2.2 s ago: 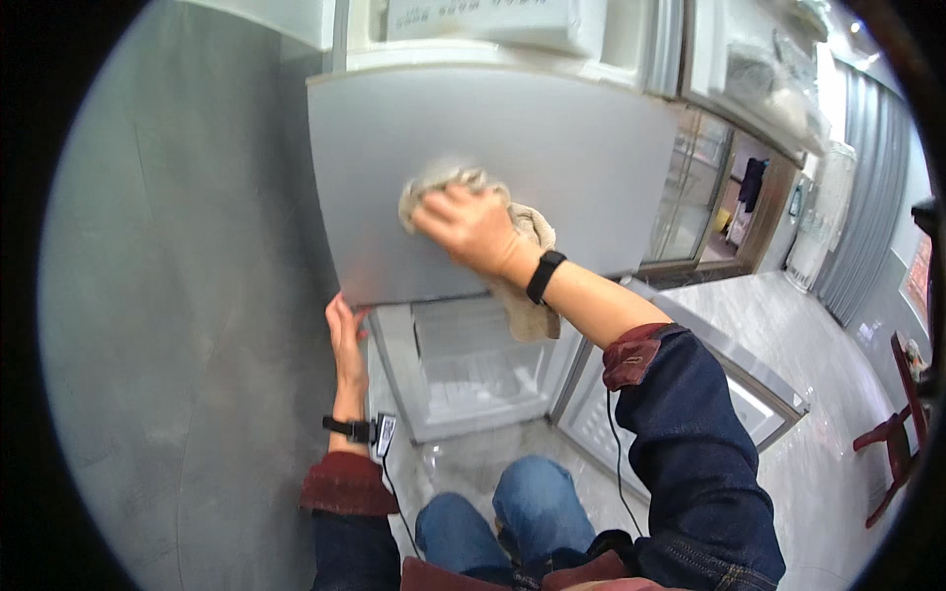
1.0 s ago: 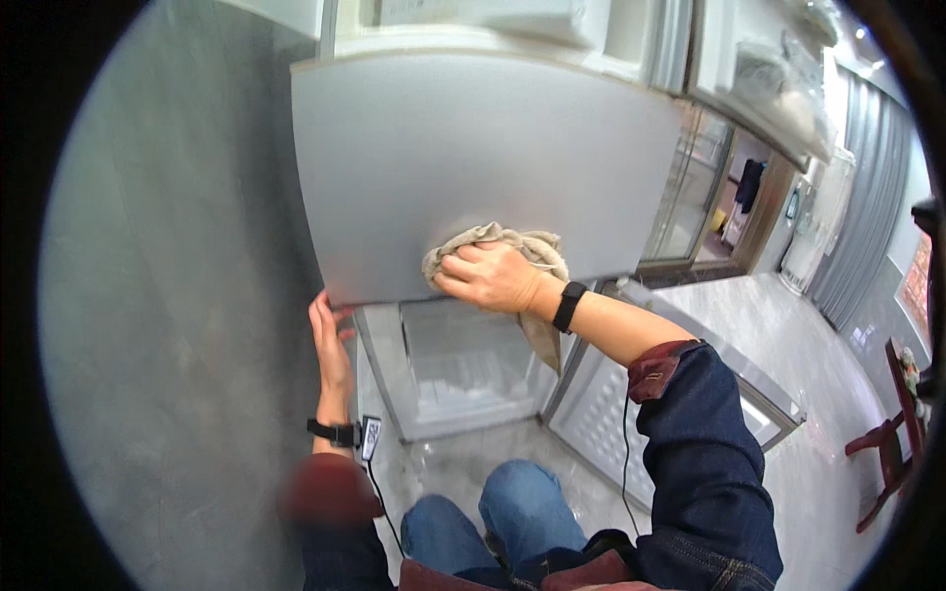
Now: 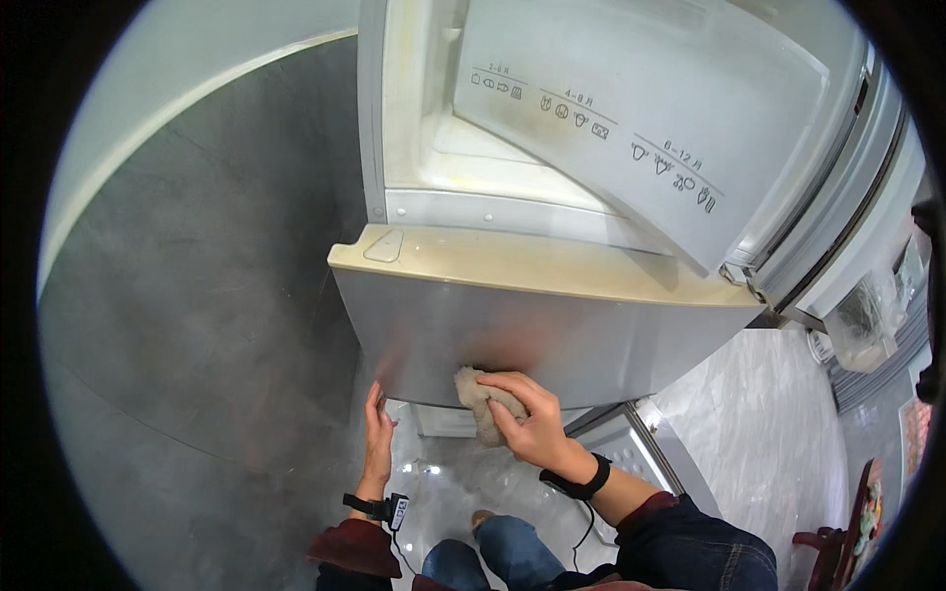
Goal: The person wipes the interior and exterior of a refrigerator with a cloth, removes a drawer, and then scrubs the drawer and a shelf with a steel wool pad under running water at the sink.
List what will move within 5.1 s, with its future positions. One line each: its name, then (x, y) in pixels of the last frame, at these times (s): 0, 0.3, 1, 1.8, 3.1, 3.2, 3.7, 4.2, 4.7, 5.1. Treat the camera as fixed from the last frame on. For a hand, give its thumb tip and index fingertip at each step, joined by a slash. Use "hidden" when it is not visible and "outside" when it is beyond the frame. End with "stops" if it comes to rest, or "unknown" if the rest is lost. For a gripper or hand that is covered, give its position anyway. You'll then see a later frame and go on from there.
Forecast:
beige cloth: (486, 400) (528, 484) (682, 489) (735, 121) (714, 234) (712, 287) (680, 290) (704, 318) (640, 317) (650, 375)
white plastic fridge drawer: (643, 111) (643, 111) (643, 111) (615, 75) (612, 88) (617, 98) (607, 102) (614, 160) (566, 150) (568, 235)
left hand: (380, 411)/(375, 386) (363, 437)/(348, 409) (642, 509)/(599, 412) (790, 195)/(758, 108) (727, 219)/(690, 201) (701, 238)/(700, 256) (664, 206)/(674, 222) (670, 212)/(684, 225) (616, 254)/(635, 261) (619, 384)/(603, 355)
right hand: (492, 403)/(484, 379) (540, 431)/(527, 435) (772, 409)/(736, 399) (755, 51)/(732, 38) (766, 70)/(731, 63) (746, 58)/(714, 55) (686, 37)/(670, 50) (756, 66)/(713, 54) (806, 131)/(715, 55) (748, 186)/(723, 152)

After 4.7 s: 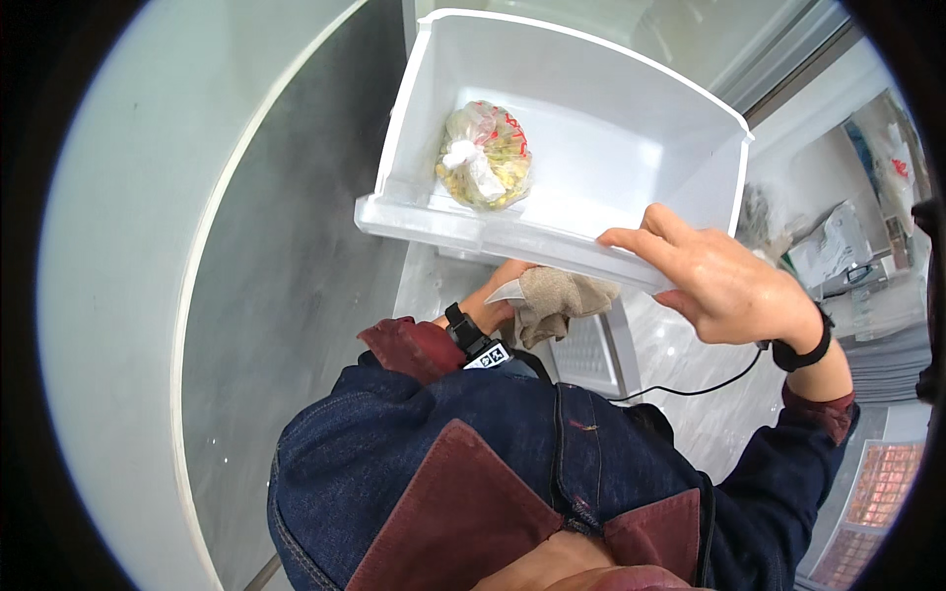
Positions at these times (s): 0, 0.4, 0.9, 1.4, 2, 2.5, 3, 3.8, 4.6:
beige cloth: (554, 301) (571, 321) (485, 345) (469, 314) (463, 321) (465, 326) (469, 326) (488, 293) (465, 303)
white plastic fridge drawer: (562, 155) (591, 171) (480, 246) (470, 243) (494, 220) (494, 215) (492, 212) (492, 199) (482, 192)
left hand: (554, 261)/(574, 261) (546, 321)/(547, 297) (475, 350)/(491, 328) (460, 303)/(466, 289) (469, 325)/(463, 304) (465, 329)/(463, 313) (474, 330)/(470, 314) (484, 276)/(484, 260) (462, 290)/(467, 277)
right hand: (674, 296)/(613, 238) (671, 258)/(661, 230) (520, 291)/(514, 282) (519, 269)/(510, 263) (545, 248)/(543, 237) (543, 228)/(544, 218) (537, 222)/(539, 213) (539, 219)/(537, 206) (498, 213)/(499, 187)

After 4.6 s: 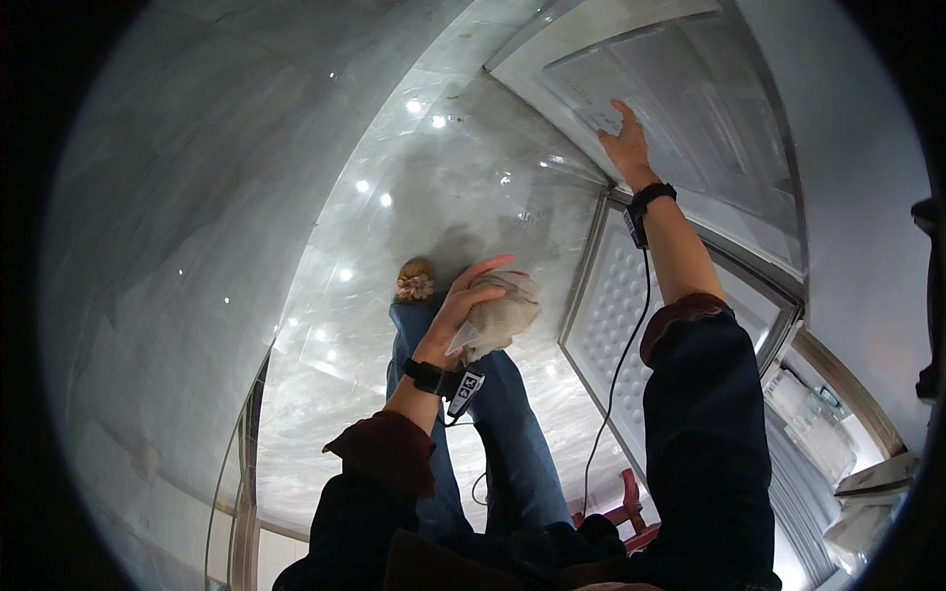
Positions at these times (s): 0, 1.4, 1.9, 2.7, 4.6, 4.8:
beige cloth: (498, 312) (405, 503) (353, 523) (292, 561) (820, 465) (877, 372)
white plastic fridge drawer: (603, 106) (788, 294) (788, 294) hidden hidden hidden
small gray freezer door with dimpled lining: (650, 318) (619, 324) (643, 272) (681, 189) stops
left hand: (502, 290)/(514, 255) (391, 483)/(415, 444) (326, 510)/(341, 465) (283, 556)/(252, 537) unknown
right hand: (589, 137)/(610, 100) (603, 462)/(628, 451) (566, 330)/(556, 318) (601, 163)/(599, 115) (837, 469)/(846, 441) (880, 412)/(870, 385)

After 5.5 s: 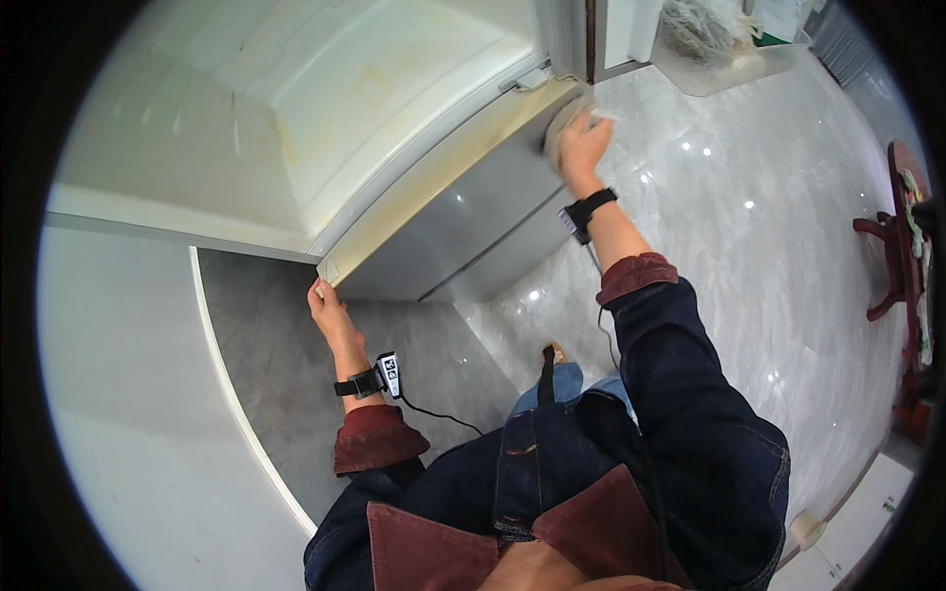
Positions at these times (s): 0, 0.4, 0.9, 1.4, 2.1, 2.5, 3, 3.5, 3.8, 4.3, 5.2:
beige cloth: (566, 130) (529, 264) (622, 310) (650, 322) (651, 314) (654, 316) (747, 325) (773, 335) (778, 327) (800, 316) (819, 259)
large gray fridge door with shelves: (695, 30) (695, 30) (695, 30) (695, 30) (695, 30) (695, 30) (695, 30) (695, 30) (695, 30) outside (825, 40)
left hand: (321, 283)/(322, 278) (329, 256)/(317, 245) (542, 121)/(522, 106) (531, 110)/(518, 99) (526, 111)/(518, 97) (522, 114)/(508, 97) (536, 128)/(534, 120) (490, 250)/(495, 240) (631, 195)/(641, 192) (689, 151)/(702, 145) (758, 207)/(765, 183)
right hand: (577, 114)/(588, 119) (525, 231)/(533, 226) (634, 283)/(633, 280) (666, 297)/(663, 296) (667, 290)/(662, 290) (670, 292)/(664, 291) (767, 308)/(756, 304) (801, 318)/(788, 308) (807, 316)/(795, 304) (829, 306)/(818, 290) (827, 225)/(812, 224)

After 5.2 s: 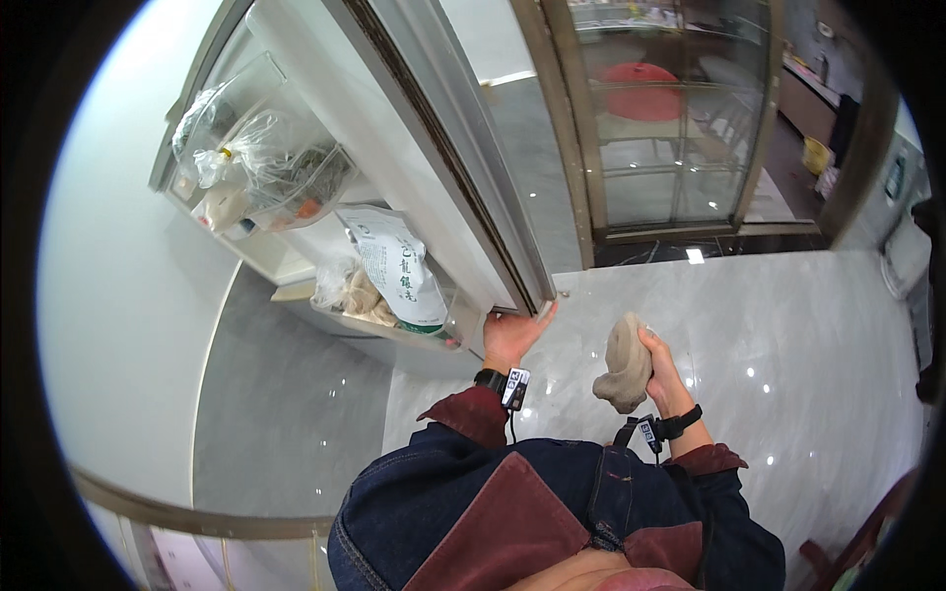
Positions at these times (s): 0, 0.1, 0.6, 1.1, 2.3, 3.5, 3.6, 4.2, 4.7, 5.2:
beige cloth: (624, 365) (625, 355) (604, 359) (594, 360) (700, 337) (783, 306) (782, 305) (573, 111) outside outside
large gray fridge door with shelves: (377, 163) (371, 169) (260, 286) (224, 305) (351, 263) (351, 263) (351, 263) (327, 273) (329, 250) (330, 247)
left hand: (497, 295)/(516, 275) (496, 308)/(518, 288) (413, 447)/(442, 423) (349, 476)/(359, 467) (485, 381)/(498, 373) (538, 368)/(545, 376) (450, 360)/(461, 372) (410, 297)/(309, 273) (433, 288)/(341, 236) (447, 276)/(355, 215)
right hand: (640, 328)/(628, 327) (638, 318)/(625, 317) (603, 322)/(588, 329) (591, 323)/(576, 329) (708, 299)/(697, 301) (776, 275)/(766, 281) (778, 277)/(768, 283) (570, 43)/(527, 12) unknown

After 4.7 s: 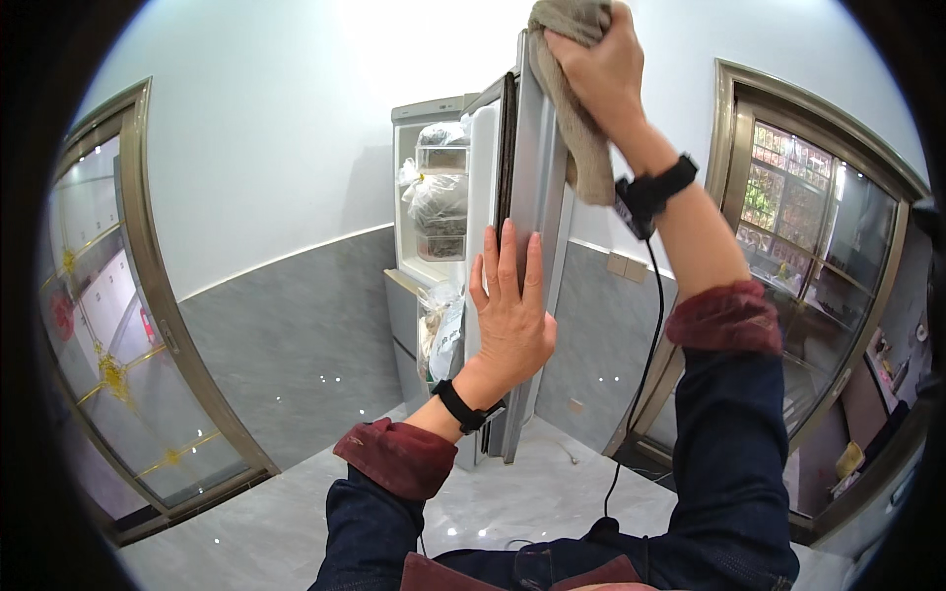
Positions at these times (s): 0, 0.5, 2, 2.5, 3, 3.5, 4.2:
beige cloth: (569, 89) (591, 95) (447, 108) (476, 98) (506, 100) (598, 90) (599, 159)
large gray fridge door with shelves: (510, 244) (510, 243) (459, 247) (463, 237) (478, 242) (523, 235) (517, 247)
left hand: (535, 313)/(532, 238) (548, 313)/(543, 236) (473, 308)/(419, 235) (480, 309)/(428, 230) (502, 309)/(478, 231) (567, 305)/(570, 231) (573, 300)/(577, 230)
right hand: (551, 41)/(582, 15) (574, 50)/(587, 40) (451, 56)/(466, 46) (477, 48)/(490, 43) (499, 53)/(532, 37) (594, 32)/(599, 6) (594, 139)/(584, 109)

